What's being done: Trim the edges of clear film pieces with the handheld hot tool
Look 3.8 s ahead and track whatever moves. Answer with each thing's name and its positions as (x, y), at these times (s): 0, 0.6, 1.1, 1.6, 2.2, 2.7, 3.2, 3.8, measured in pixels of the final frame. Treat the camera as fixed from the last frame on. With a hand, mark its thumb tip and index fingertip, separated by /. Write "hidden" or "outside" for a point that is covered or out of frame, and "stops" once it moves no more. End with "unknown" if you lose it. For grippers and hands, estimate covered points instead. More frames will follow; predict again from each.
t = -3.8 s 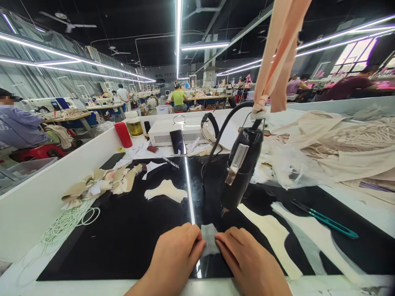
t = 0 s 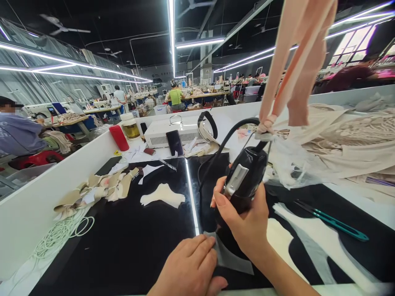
black handheld hot cutting tool: (241, 186) (241, 185) (239, 185) (233, 186) (230, 187) (228, 186) (298, 209) (298, 209)
right hand: (214, 190)/(229, 181) (212, 191)/(227, 183) (213, 190)/(226, 181) (207, 190)/(221, 178) (206, 187)/(219, 176) (203, 188)/(213, 183) (254, 206)/(271, 198) (253, 202)/(269, 200)

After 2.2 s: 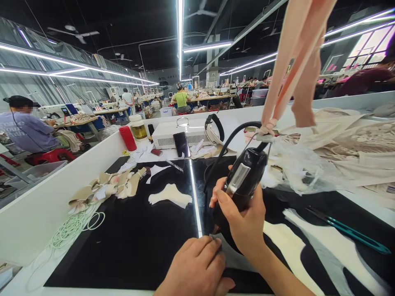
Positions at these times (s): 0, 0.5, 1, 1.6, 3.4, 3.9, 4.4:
black handheld hot cutting tool: (241, 187) (239, 187) (307, 210) (305, 210) hidden hidden (261, 216)
translucent curved film piece: (227, 255) (227, 254) (226, 253) (227, 253) hidden hidden (207, 251)
right hand: (215, 188)/(228, 178) (212, 189)/(222, 184) (264, 209)/(283, 201) (264, 204)/(281, 203) unknown

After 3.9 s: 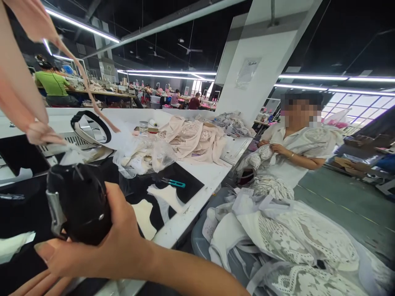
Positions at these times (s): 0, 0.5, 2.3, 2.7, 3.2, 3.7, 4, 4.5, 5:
black handheld hot cutting tool: hidden (85, 219) (37, 232) (62, 231) (34, 238) (33, 239) (26, 248) (38, 238) (94, 201)
translucent curved film piece: hidden (62, 295) outside outside outside outside outside outside (86, 280)

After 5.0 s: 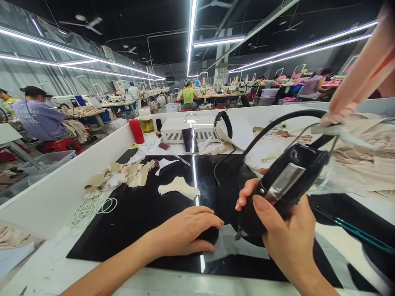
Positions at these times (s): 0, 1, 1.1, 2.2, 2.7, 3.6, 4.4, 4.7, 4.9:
black handheld hot cutting tool: (281, 192) (275, 187) (274, 186) (275, 192) (275, 200) (283, 199) (291, 192) (286, 192) (280, 192)
translucent curved film piece: (230, 244) (233, 245) (234, 244) (231, 247) (226, 253) (226, 247) (220, 232) (220, 233) (220, 228)
left hand: (217, 254)/(225, 231) (224, 276)/(230, 232) (224, 276)/(230, 232) (228, 291)/(232, 225) outside/(232, 225) (226, 289)/(228, 237) (197, 210)/(201, 215) (208, 220)/(211, 221) (208, 221)/(215, 221)
right hand: (249, 191)/(261, 174) (241, 191)/(253, 174) (242, 190)/(253, 174) (243, 200)/(251, 182) (245, 212)/(248, 190) (247, 210)/(255, 186) (257, 194)/(268, 179) (250, 194)/(260, 186) (244, 192)/(257, 182)

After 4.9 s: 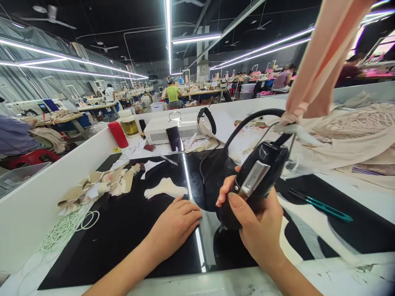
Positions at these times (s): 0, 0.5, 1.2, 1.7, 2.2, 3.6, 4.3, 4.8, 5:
black handheld hot cutting tool: (254, 184) (246, 180) (251, 185) (251, 191) (257, 198) (275, 177) (250, 188) stops
translucent curved film piece: (209, 225) (207, 228) (206, 230) (206, 232) (206, 235) (214, 229) stops
left hand: (197, 221)/(204, 219) (219, 271)/(220, 224) (215, 274)/(218, 223) (214, 273)/(219, 224) (215, 272)/(218, 226) (209, 239)/(217, 242) (210, 247)/(216, 235) (210, 248)/(216, 236) (211, 245)/(219, 239)
right hand: (224, 188)/(235, 178) (219, 184)/(231, 175) (221, 193)/(232, 183) (221, 197)/(229, 187) (227, 206)/(229, 193) (248, 182)/(256, 173) (222, 198)/(231, 180) (222, 200)/(231, 192) (224, 202)/(232, 194)

